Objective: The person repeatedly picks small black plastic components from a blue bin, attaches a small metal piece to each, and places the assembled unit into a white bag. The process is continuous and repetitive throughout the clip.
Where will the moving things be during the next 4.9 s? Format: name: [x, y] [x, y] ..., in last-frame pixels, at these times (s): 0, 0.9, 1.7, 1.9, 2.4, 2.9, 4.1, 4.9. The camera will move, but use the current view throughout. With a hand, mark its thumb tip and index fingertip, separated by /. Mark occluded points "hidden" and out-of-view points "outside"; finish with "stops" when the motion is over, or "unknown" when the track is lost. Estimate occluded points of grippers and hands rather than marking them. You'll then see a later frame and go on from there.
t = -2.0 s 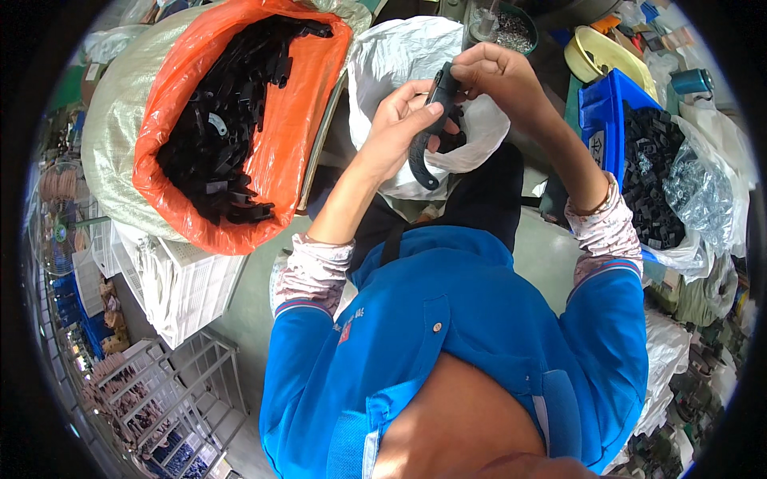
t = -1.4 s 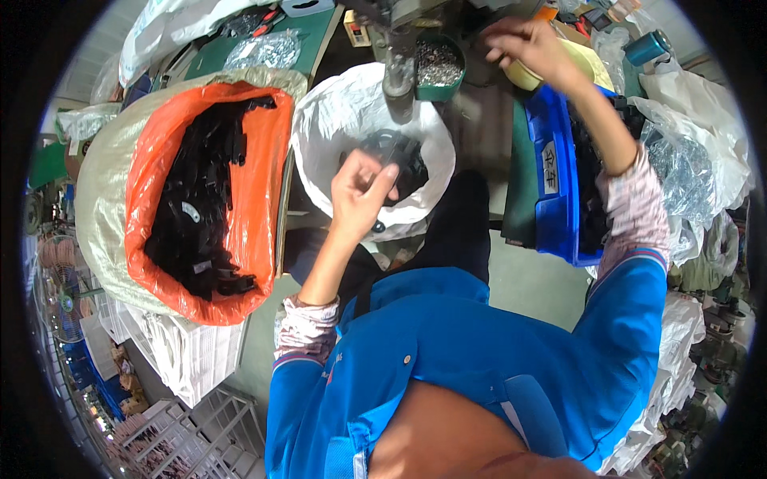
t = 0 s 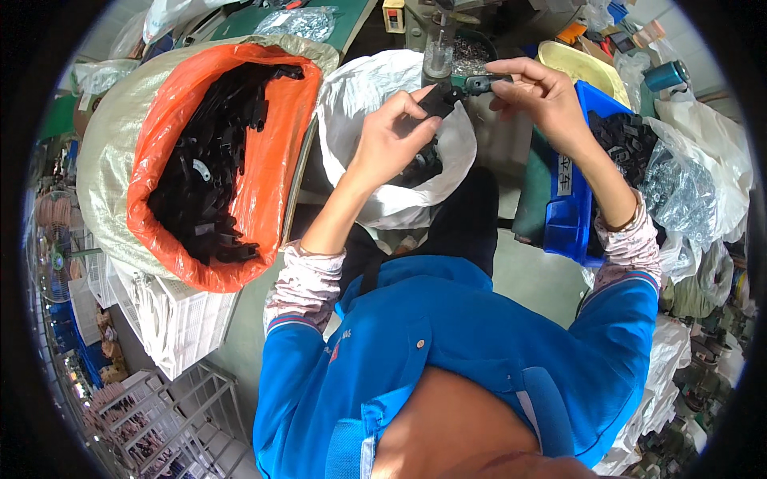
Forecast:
curved black plastic strap: [411, 121] [404, 80] [406, 41] [406, 41] [396, 51] [392, 53] hidden hidden
small black plastic sleeve: [440, 99] [425, 66] [432, 38] [430, 40] [424, 48] [419, 49] hidden hidden
black plastic end tab: [485, 84] [458, 58] [456, 37] [456, 38] [458, 43] [454, 45] hidden hidden
curved black plastic strap: hidden hidden hidden hidden hidden hidden [253, 118] [388, 149]
left hand: [436, 124]/[421, 124] [415, 89]/[395, 88] [424, 56]/[395, 45] [422, 58]/[394, 48] [404, 63]/[398, 53] [401, 65]/[394, 53] [260, 135]/[247, 132] [395, 113]/[388, 106]
right hand: [499, 90]/[487, 72] [456, 68]/[451, 52] [459, 41]/[457, 38] [453, 40]/[451, 38] [467, 42]/[462, 39] [462, 55]/[461, 37] [456, 37]/[454, 30] [596, 174]/[603, 168]

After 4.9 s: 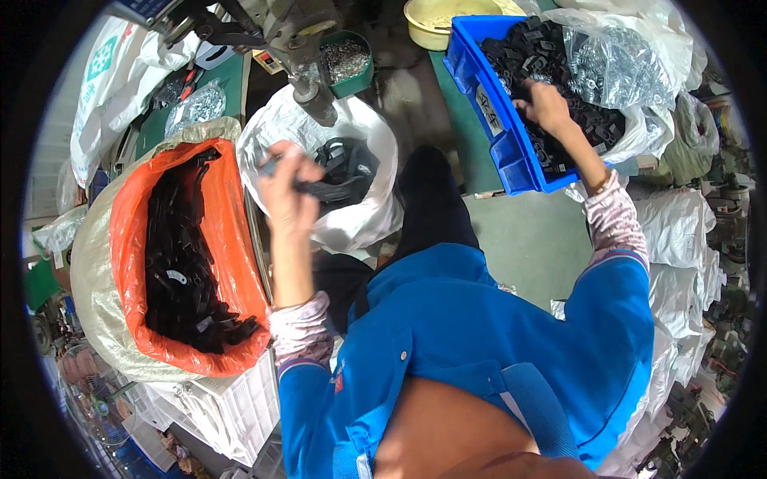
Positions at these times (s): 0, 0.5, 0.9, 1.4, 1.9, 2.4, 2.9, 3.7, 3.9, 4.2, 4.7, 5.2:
curved black plastic strap: [306, 186] [429, 126] [467, 120] [431, 145] [404, 146] [377, 150] [318, 176] [286, 191] [284, 190] [289, 186] [311, 221] [313, 225]
small black plastic sleeve: hidden hidden [521, 129] [448, 171] [434, 151] [402, 138] [330, 155] [304, 161] [319, 152] [323, 156] [324, 139] [306, 148]
small metal ring: hidden hidden hidden hidden [528, 103] [406, 118] [330, 142] [297, 159] [308, 160] [310, 163] [317, 153] [304, 171]
left hand: [293, 152]/[286, 149] [461, 135]/[458, 127] [498, 128]/[496, 119] [455, 151]/[454, 125] [436, 153]/[433, 128] [414, 149]/[391, 119] [344, 160]/[314, 137] [307, 167]/[285, 160] [304, 171]/[294, 163] [308, 175]/[301, 172] [294, 180]/[296, 174] [316, 192]/[312, 169]
right hand: [522, 95]/[527, 86] [525, 107]/[525, 98] [539, 132]/[529, 113] [515, 112]/[506, 104] [530, 106]/[526, 98] [419, 125]/[409, 114] [342, 142]/[329, 139] [328, 169]/[317, 161] [336, 155]/[324, 147] [339, 154]/[327, 139] [332, 125]/[318, 121] [309, 132]/[304, 126]

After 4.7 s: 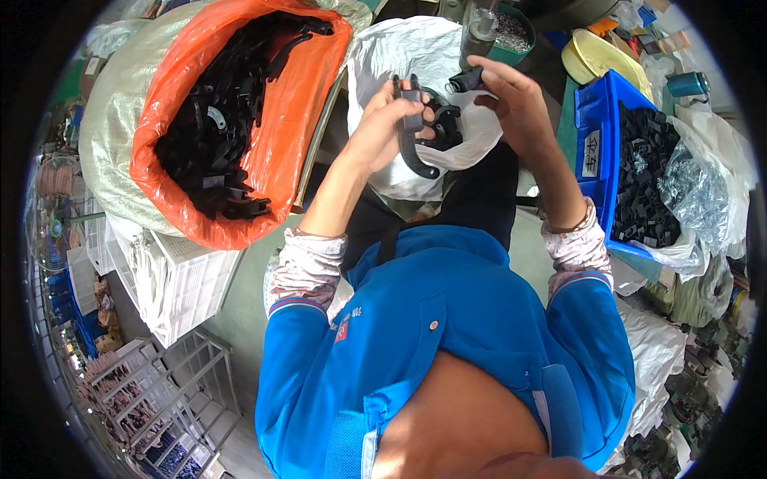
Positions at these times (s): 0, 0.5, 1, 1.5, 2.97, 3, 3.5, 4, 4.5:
curved black plastic strap: [407, 139] [408, 144] [414, 143] [416, 145] [425, 123] [423, 124] [422, 118] [463, 75] [450, 77]
small black plastic sleeve: [467, 80] [450, 75] [452, 78] [446, 82] [449, 95] [446, 96] [442, 94] [489, 61] [478, 59]
small metal ring: [452, 86] [434, 91] [439, 95] [437, 98] hidden hidden hidden hidden hidden
black plastic end tab: hidden hidden hidden hidden hidden hidden hidden [556, 52] [512, 49]
left hand: [421, 93]/[422, 89] [435, 117]/[441, 96] [441, 120]/[444, 102] [440, 118]/[443, 100] [443, 120]/[429, 124] [442, 122]/[428, 126] [431, 121]/[417, 126] [485, 82]/[465, 82] [473, 82]/[455, 79]
right hand: [486, 74]/[471, 62] [467, 65]/[459, 57] [464, 69]/[459, 65] [453, 71]/[453, 70] [602, 42]/[598, 40] [606, 50]/[603, 49] [589, 56]/[591, 58] [570, 58]/[558, 40] [511, 58]/[506, 42]

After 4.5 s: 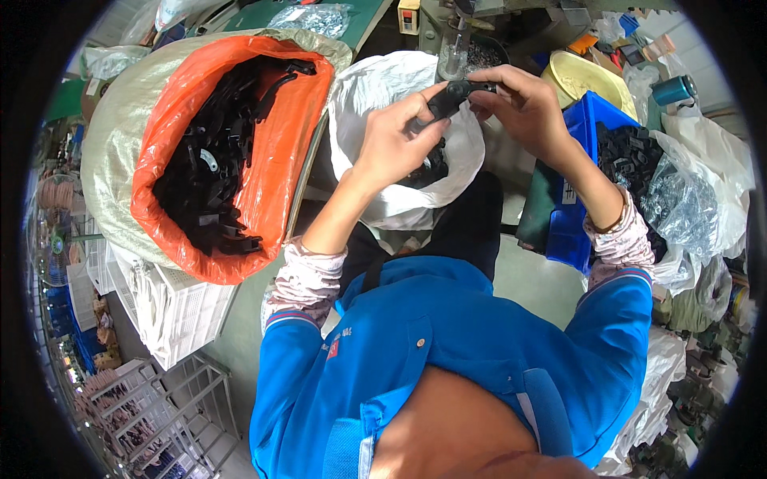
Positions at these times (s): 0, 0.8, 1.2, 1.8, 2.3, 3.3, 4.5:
curved black plastic strap: [419, 121] [428, 63] [421, 59] [420, 60] [436, 67] hidden hidden
small black plastic sleeve: [446, 101] [450, 53] [448, 55] [447, 54] [455, 41] hidden hidden
black plastic end tab: [478, 87] [475, 50] [477, 53] [477, 54] [483, 38] hidden hidden
curved black plastic strap: hidden hidden hidden hidden hidden [215, 168] [380, 121]
left hand: [441, 124]/[424, 122] [448, 68]/[417, 59] [433, 66]/[414, 60] [435, 70]/[417, 60] [448, 70]/[433, 55] [213, 191]/[214, 177] [409, 147]/[393, 148]
right hand: [478, 97]/[473, 80] [471, 57]/[466, 52] [477, 42]/[471, 43] [469, 64]/[476, 50] [478, 70]/[478, 58] [487, 44]/[486, 37] [596, 170]/[595, 159]

